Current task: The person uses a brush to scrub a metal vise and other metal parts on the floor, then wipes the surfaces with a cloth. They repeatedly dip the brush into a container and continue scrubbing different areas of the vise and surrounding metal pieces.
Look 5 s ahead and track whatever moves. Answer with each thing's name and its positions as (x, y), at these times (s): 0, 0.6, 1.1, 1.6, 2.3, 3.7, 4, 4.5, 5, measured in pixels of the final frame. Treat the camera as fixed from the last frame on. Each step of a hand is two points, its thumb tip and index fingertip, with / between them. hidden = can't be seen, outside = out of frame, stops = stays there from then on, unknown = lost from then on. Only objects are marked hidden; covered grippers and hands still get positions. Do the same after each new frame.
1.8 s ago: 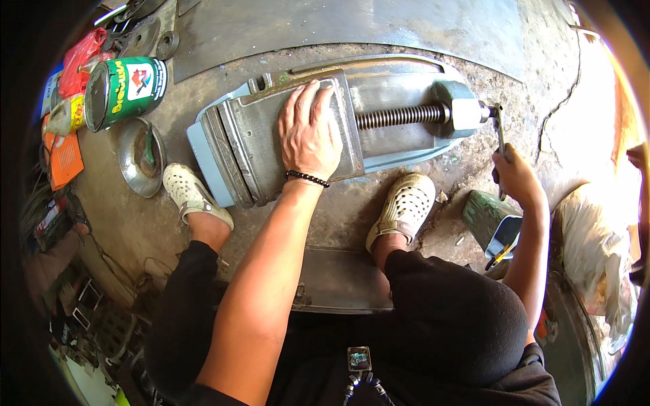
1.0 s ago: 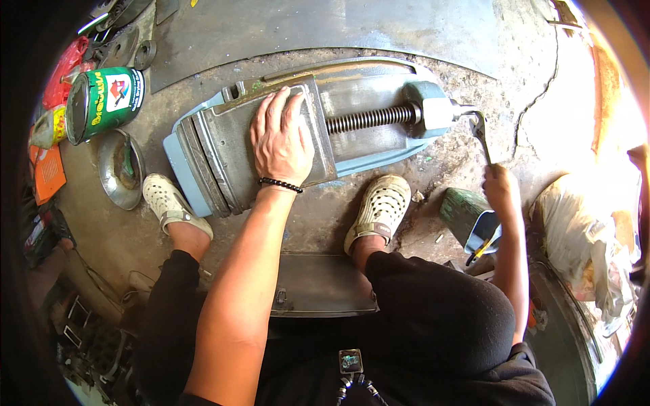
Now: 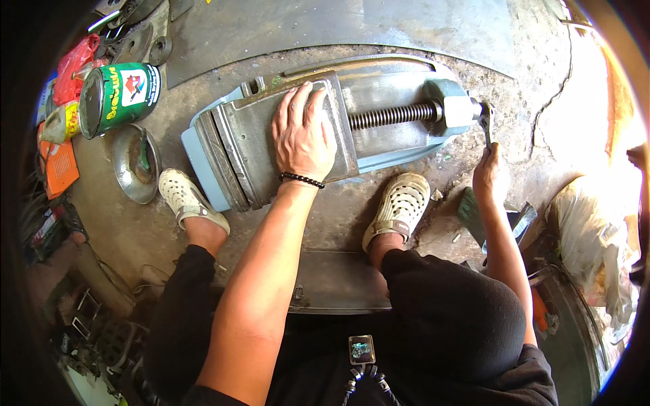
steel wrench: (487, 137) (475, 126) (469, 120) (475, 128) (514, 137) (496, 128) (475, 127) (472, 120) (500, 124)
right hand: (485, 150)/(492, 143) (469, 135)/(470, 139) (467, 130)/(471, 133) (466, 136)/(462, 151) (522, 142)/(519, 156) (495, 139)/(501, 152) (469, 136)/(470, 140) (467, 131)/(470, 132) (497, 132)/(504, 148)

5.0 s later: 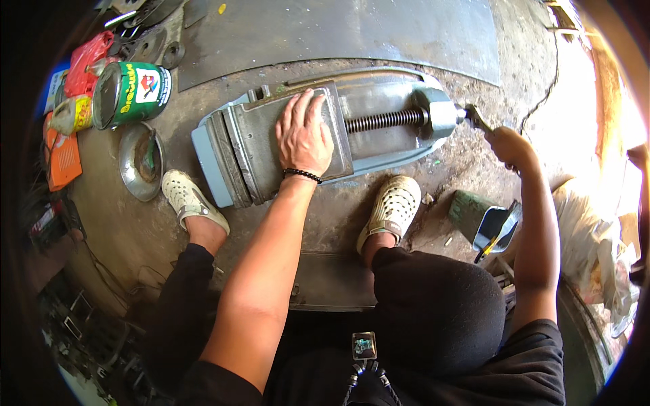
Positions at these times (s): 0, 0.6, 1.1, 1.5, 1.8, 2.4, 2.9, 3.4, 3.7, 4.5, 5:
steel wrench: (486, 130) (458, 133) (454, 129) (454, 144) (453, 146) (453, 146) (453, 146) (476, 141) (484, 138) (484, 154) (517, 115)
green plastic container: (480, 220) (480, 220) (480, 220) (480, 220) (476, 222) (509, 214) (527, 210) stops
yellow-handled paintbrush: (500, 233) (500, 233) (500, 233) (500, 233) (497, 233) (529, 225) (544, 219) stops
right hand: (483, 136)/(491, 152) (457, 140)/(461, 143) (456, 133)/(458, 138) (448, 177)/(458, 177) (449, 218)/(459, 231) (493, 206)/(496, 220) (489, 186)/(484, 191) (480, 154)/(476, 161) (491, 146)/(491, 156) (492, 169)/(490, 171) (529, 114)/(538, 127)

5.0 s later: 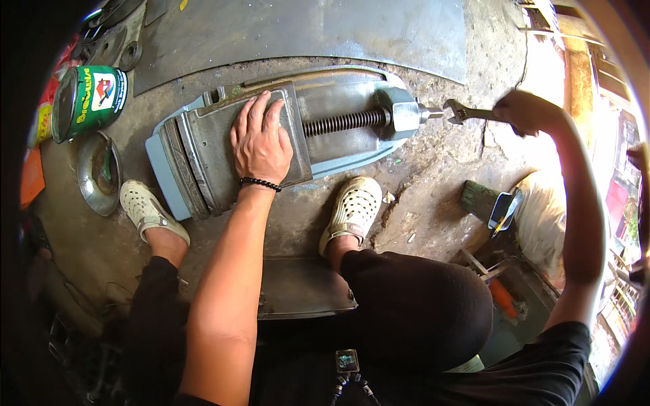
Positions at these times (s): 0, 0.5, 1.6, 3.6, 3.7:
steel wrench: (483, 115) (456, 127) (436, 132) (451, 135) (457, 134)
right hand: (496, 115)/(505, 127) (465, 128)/(471, 135) (430, 143)/(432, 144) (450, 133)/(456, 154) (454, 129)/(463, 149)

